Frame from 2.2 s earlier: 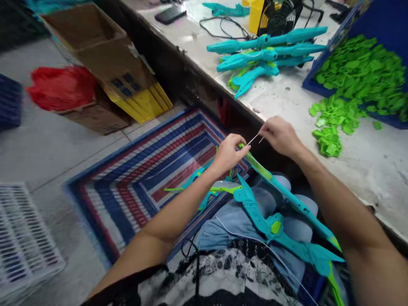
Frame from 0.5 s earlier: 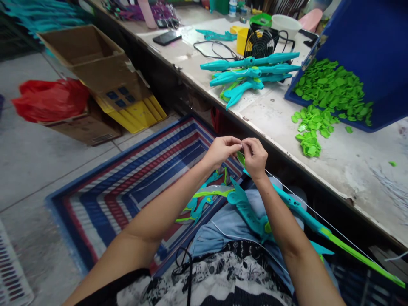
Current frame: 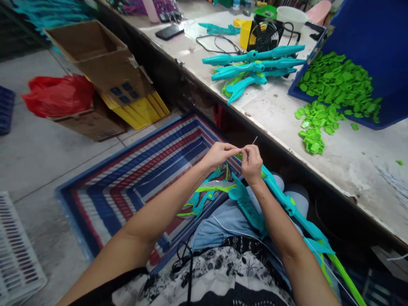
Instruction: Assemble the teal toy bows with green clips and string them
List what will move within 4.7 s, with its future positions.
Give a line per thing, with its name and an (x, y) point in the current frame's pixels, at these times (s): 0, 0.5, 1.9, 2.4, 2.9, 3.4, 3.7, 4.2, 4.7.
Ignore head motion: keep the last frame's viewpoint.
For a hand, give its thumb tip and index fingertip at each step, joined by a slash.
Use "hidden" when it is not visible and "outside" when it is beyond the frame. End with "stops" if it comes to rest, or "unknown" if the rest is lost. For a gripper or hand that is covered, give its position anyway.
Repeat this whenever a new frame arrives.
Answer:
teal toy bow with green tips: (292, 207) (293, 207) (302, 200) stops
teal toy bow with green tips: (263, 227) (263, 227) (265, 253) (261, 250) (256, 253) (258, 247) (261, 245) (249, 223) (249, 236)
white bow string: (300, 231) hidden (348, 213) stops
white bow string: (239, 235) (239, 235) (237, 253) (237, 251) (225, 240) (234, 225) (231, 228) (245, 237) (244, 235)
left hand: (241, 151)/(240, 153) (206, 202)/(207, 207) (210, 171)/(213, 176) (212, 169)/(210, 166) (208, 169)/(210, 164) (213, 166)/(213, 163) (212, 166)/(215, 169) (208, 149)/(207, 150) (212, 154)/(210, 155)
right hand: (244, 150)/(241, 153) (237, 162)/(234, 161) (219, 191)/(218, 182) (218, 190)/(218, 180) (211, 166)/(208, 164) (210, 161)/(211, 166) (242, 124)/(242, 129) (211, 164)/(208, 167) (212, 153)/(206, 152)

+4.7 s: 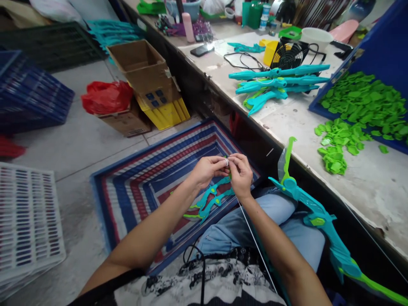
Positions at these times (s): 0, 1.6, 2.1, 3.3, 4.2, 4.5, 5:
teal toy bow with green tips: (318, 221) (319, 219) (303, 226) (290, 213) (178, 180) (184, 172) (192, 174)
teal toy bow with green tips: (263, 251) (273, 252) (275, 254) (294, 227) (162, 185) (182, 173) (192, 174)
white bow string: (373, 238) (373, 238) (323, 219) (321, 209) (148, 162) (172, 155) (184, 160)
white bow string: (258, 249) (241, 235) (275, 248) (308, 212) (138, 178) (166, 170) (178, 170)
left hand: (232, 163)/(228, 163) (211, 187)/(213, 183) (260, 248)/(274, 238) (282, 236)/(299, 216) (180, 184)/(187, 173) (192, 171)/(192, 164) (197, 172)/(197, 169)
right hand: (231, 161)/(225, 160) (283, 191)/(288, 186) (289, 219)/(291, 203) (321, 191)/(315, 183) (236, 149)/(233, 145) (232, 141)/(232, 134) (233, 143)/(232, 134)

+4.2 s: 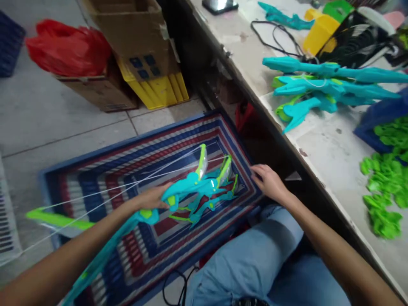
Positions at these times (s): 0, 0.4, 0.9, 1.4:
teal toy bow with green tips: (170, 198) (177, 175) (187, 172) hidden
teal toy bow with green tips: (145, 215) (175, 179) (186, 175) hidden
white bow string: (124, 184) (163, 156) (179, 157) hidden
white bow string: (108, 201) (155, 173) (170, 168) hidden
left hand: (172, 206)/(182, 187) (187, 174)/(188, 164) (193, 172)/(193, 167) unknown
right hand: (255, 173)/(250, 166) (242, 147)/(242, 137) stops

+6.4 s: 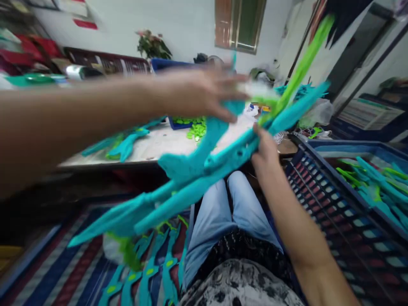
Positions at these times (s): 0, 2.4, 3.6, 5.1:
teal toy bow with green tips: (204, 183) (244, 221) stops
teal toy bow with green tips: (226, 160) (196, 207) (229, 204) (229, 201)
teal toy bow with green tips: (214, 134) (203, 176) (142, 172) (222, 183)
left hand: (218, 133)/(232, 136) (212, 167)/(212, 164) (126, 153)/(139, 154) (268, 184)/(264, 184)
right hand: (248, 139)/(249, 137) (211, 184)/(213, 175) (265, 182)/(265, 186) (280, 194)/(273, 187)

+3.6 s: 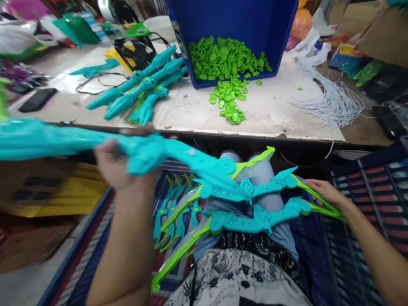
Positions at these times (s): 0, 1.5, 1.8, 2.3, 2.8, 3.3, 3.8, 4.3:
teal toy bow with green tips: (247, 190) (245, 196) (247, 199) (246, 200) (247, 198) stops
teal toy bow with green tips: (143, 153) (242, 171) (242, 171) (242, 171) (239, 171) (240, 159) (233, 144) (91, 73)
left hand: (106, 135)/(124, 136) (307, 191)/(299, 186) (310, 198)/(301, 192) (295, 199)/(292, 185) (239, 182)/(246, 162) (242, 164)/(240, 162) (235, 148)/(231, 144) (121, 82)/(149, 58)
right hand: (301, 181)/(297, 183) (319, 205)/(310, 191) (319, 206)/(312, 195) (307, 198)/(302, 188) (307, 204)/(302, 194) (309, 205)/(302, 194) (308, 201)/(304, 182) (223, 150)/(221, 104)

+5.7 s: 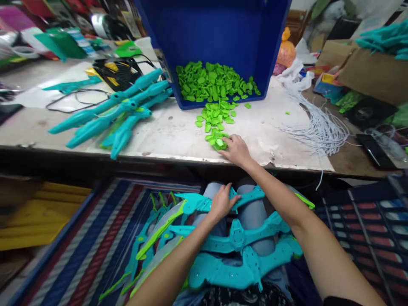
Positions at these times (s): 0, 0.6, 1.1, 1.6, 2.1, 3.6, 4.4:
small green plastic clip: (224, 143) (244, 142) (253, 155) (234, 197) stops
left hand: (238, 194)/(232, 182) (236, 196)/(231, 181) (232, 192)/(233, 185) (235, 190)/(237, 188) (237, 191)/(236, 188) (235, 190)/(235, 190) (237, 194)/(235, 193)
right hand: (221, 149)/(222, 139) (245, 140)/(244, 145) (252, 156)/(250, 154) (235, 201)/(232, 200) (233, 200)/(234, 184) (237, 200)/(234, 196) (234, 201)/(236, 191)

